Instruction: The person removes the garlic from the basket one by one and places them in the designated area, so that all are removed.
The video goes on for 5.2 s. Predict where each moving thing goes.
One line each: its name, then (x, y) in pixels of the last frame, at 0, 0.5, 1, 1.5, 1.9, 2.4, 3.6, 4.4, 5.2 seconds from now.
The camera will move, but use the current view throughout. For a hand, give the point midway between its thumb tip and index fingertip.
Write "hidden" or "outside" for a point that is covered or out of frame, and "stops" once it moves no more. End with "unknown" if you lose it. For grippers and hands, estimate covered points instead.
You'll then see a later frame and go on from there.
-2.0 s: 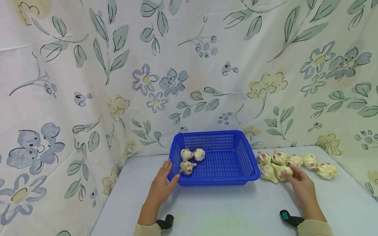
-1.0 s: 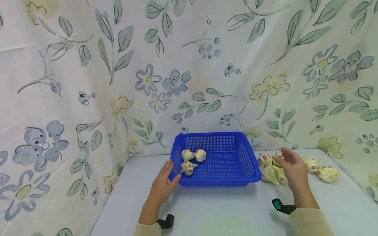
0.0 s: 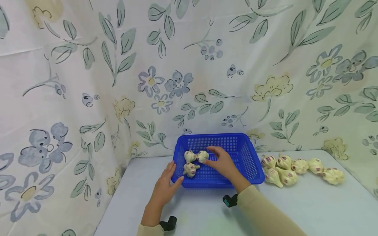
garlic bulb with purple streaks: (190, 170) (190, 170) (189, 170) (190, 170) (190, 171) (191, 172) (191, 172) (193, 159) (199, 149)
right hand: (205, 155) (185, 163) (186, 172) (188, 170) (189, 172) (190, 175) (191, 174) (190, 162) (197, 150)

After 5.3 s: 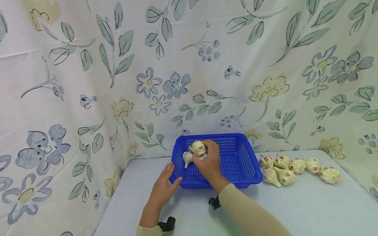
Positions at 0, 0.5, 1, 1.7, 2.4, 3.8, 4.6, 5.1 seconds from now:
garlic bulb with purple streaks: (198, 148) (212, 141) (219, 144) (248, 145) (280, 153) (310, 174) (306, 176) (305, 176)
right hand: (198, 149) (212, 142) (221, 144) (250, 144) (284, 151) (315, 172) (309, 174) (309, 174)

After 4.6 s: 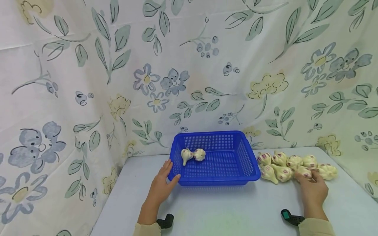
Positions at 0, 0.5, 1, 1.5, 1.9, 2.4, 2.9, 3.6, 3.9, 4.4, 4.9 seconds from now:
right hand: (306, 171) (306, 171) (306, 171) (306, 171) (307, 171) (309, 163) (291, 155) (257, 148) (242, 148) (223, 148) (205, 151)

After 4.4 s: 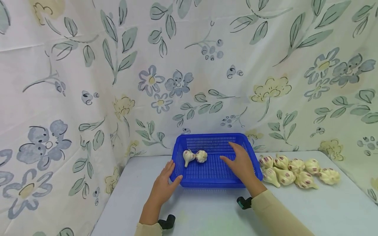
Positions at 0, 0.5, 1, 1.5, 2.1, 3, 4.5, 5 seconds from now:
right hand: (225, 150) (207, 153) (197, 154) (193, 146) (192, 139) (202, 152) (200, 158) (201, 158)

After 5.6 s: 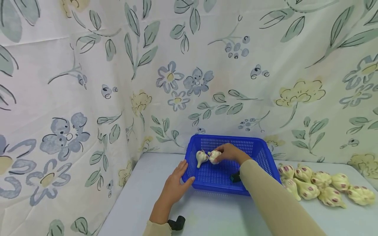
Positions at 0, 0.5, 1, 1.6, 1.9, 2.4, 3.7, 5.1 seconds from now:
garlic bulb with purple streaks: (215, 157) (217, 151) (225, 148) (244, 147) (262, 146) (296, 161) (366, 200) hidden
right hand: (213, 158) (215, 152) (223, 148) (243, 146) (261, 145) (297, 160) (371, 199) unknown

